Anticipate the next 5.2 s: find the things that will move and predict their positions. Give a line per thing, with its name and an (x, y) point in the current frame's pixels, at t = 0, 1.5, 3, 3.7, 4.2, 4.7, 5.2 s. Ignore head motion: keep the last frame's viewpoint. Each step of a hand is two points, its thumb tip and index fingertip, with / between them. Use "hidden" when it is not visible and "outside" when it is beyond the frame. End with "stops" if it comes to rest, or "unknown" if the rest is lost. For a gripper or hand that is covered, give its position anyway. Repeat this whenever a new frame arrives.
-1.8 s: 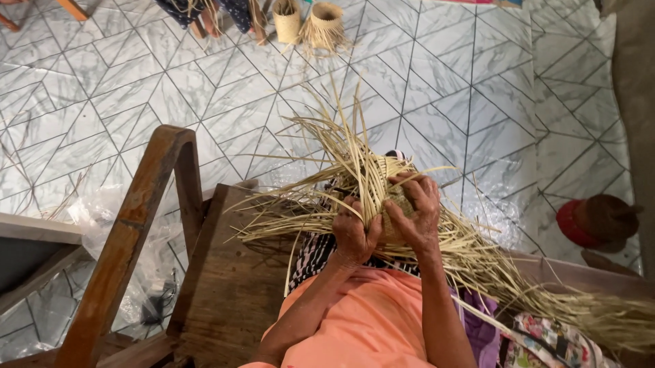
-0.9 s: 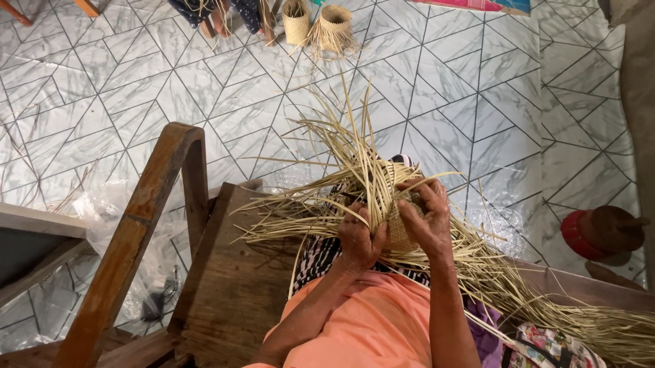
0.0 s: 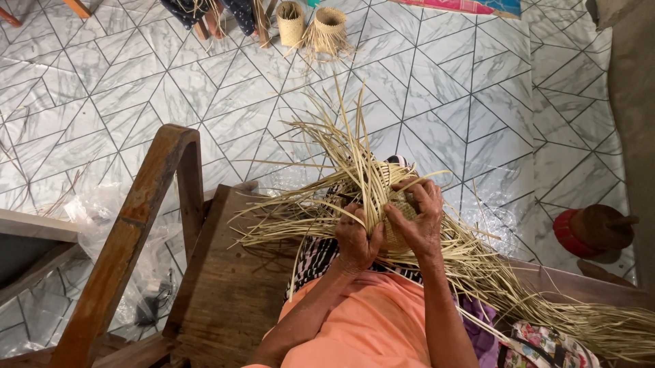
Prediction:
left hand: (383, 224)/(370, 219) (389, 215)/(366, 196) (384, 211)/(358, 193) (378, 198)/(361, 187) (391, 184)/(381, 176) (386, 183)/(375, 170) (378, 225)/(365, 197)
right hand: (384, 206)/(393, 188) (390, 209)/(393, 195) (387, 204)/(392, 192) (384, 204)/(392, 190) (384, 204)/(392, 191) (392, 194)/(399, 190) (391, 193)/(397, 191)

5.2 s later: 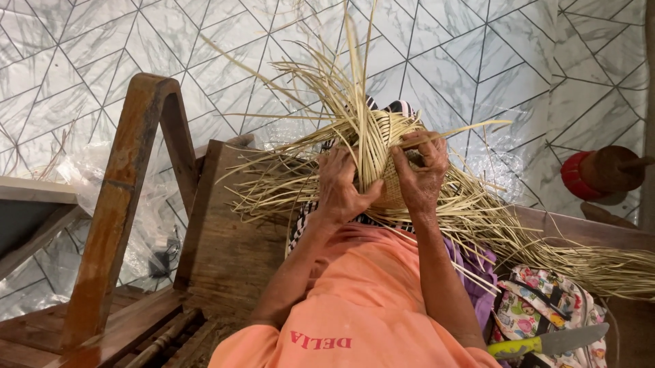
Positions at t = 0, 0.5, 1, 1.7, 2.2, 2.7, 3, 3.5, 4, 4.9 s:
left hand: (377, 181)/(363, 150) (382, 147)/(372, 129) (446, 198)/(449, 198) (391, 320)/(466, 249) (406, 196)/(405, 146) (361, 212)/(391, 193) (384, 238)/(381, 154) (442, 216)/(436, 211) (499, 312)/(503, 296) (387, 169)/(367, 138)

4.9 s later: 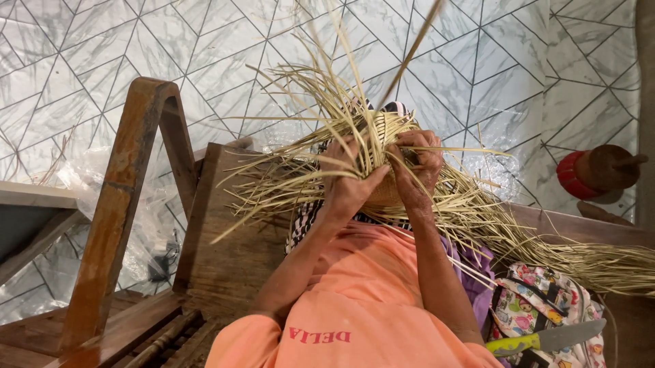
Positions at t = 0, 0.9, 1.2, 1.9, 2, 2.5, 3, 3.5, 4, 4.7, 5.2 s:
partly woven straw basket with loose strands: (381, 160) (384, 160) (383, 163) (392, 165) (392, 165) (401, 160) (387, 165) (385, 169) (386, 168) stops
left hand: (387, 170)/(367, 140) (308, 180)/(284, 165) (400, 151)/(408, 127) (393, 163)/(359, 150) (393, 163)/(362, 149) (385, 202)/(369, 155) (367, 202)/(353, 168) (365, 209)/(349, 176) (367, 208)/(351, 175) (365, 198)/(348, 167) (368, 198)/(351, 169)
right hand: (387, 144)/(397, 147) (393, 143)/(400, 144) (395, 151)/(398, 147) (427, 142)/(428, 140) (431, 142)/(421, 135) (444, 153)/(438, 122) (427, 160)/(423, 131) (454, 149)/(425, 144) (509, 92)/(495, 90) (471, 163)/(436, 139) (445, 144)/(419, 124)

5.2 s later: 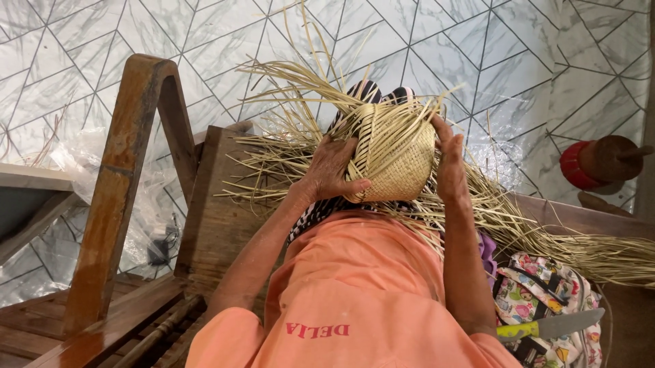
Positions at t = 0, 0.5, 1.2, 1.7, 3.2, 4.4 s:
left hand: (373, 187)/(355, 156) (373, 184)/(354, 155) (373, 185)/(354, 156) (335, 152)/(329, 136) (361, 174)/(364, 176) (363, 172)/(367, 174)
right hand: (458, 132)/(429, 110) (406, 178)/(421, 147) (367, 172)/(379, 171) (370, 167)/(382, 168) (361, 156)/(360, 157) (373, 181)/(377, 182)

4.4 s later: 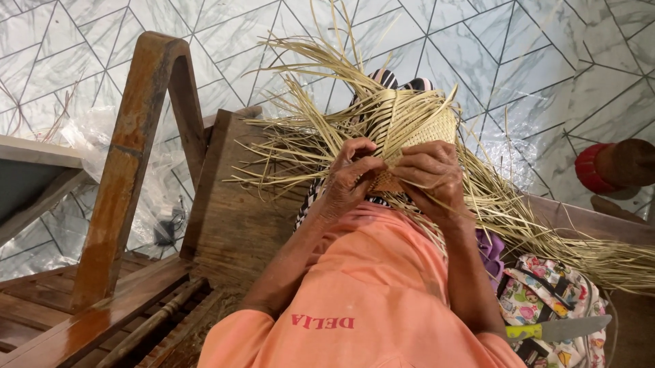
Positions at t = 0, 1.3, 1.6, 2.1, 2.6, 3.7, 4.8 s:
left hand: (379, 163)/(384, 165) (381, 151)/(372, 159) (380, 150)/(371, 160) (382, 159)/(378, 156) (387, 157)/(382, 159) (389, 162)/(382, 165) (386, 159)/(380, 164)
right hand: (390, 173)/(394, 174) (385, 177)/(393, 160) (388, 159)/(395, 161) (402, 148)/(405, 153) (458, 127)/(452, 124) (392, 168)/(409, 157) (409, 175)/(431, 146)

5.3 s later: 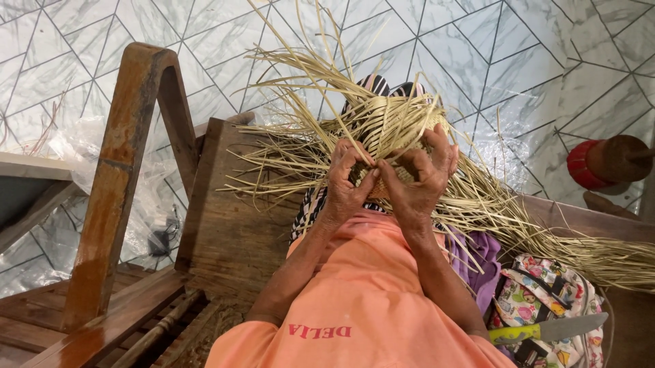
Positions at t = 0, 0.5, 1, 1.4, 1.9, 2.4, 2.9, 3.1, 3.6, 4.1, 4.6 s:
left hand: (380, 165)/(372, 168) (377, 164)/(371, 171) (375, 164)/(368, 169) (376, 165)/(370, 169) (377, 163)/(370, 168) (378, 167)/(385, 158) (378, 168)/(381, 147) (379, 169)/(340, 139) (440, 168)/(444, 160) (385, 142)/(389, 141) (388, 110)/(379, 70)
right hand: (379, 158)/(396, 158) (422, 126)/(418, 118) (377, 174)/(388, 168) (391, 168)/(408, 155) (433, 185)/(437, 151) (386, 166)/(390, 162) (447, 173)/(442, 169) (453, 173)/(449, 168) (428, 172)/(430, 170) (445, 171)/(449, 164) (491, 166)/(477, 162)

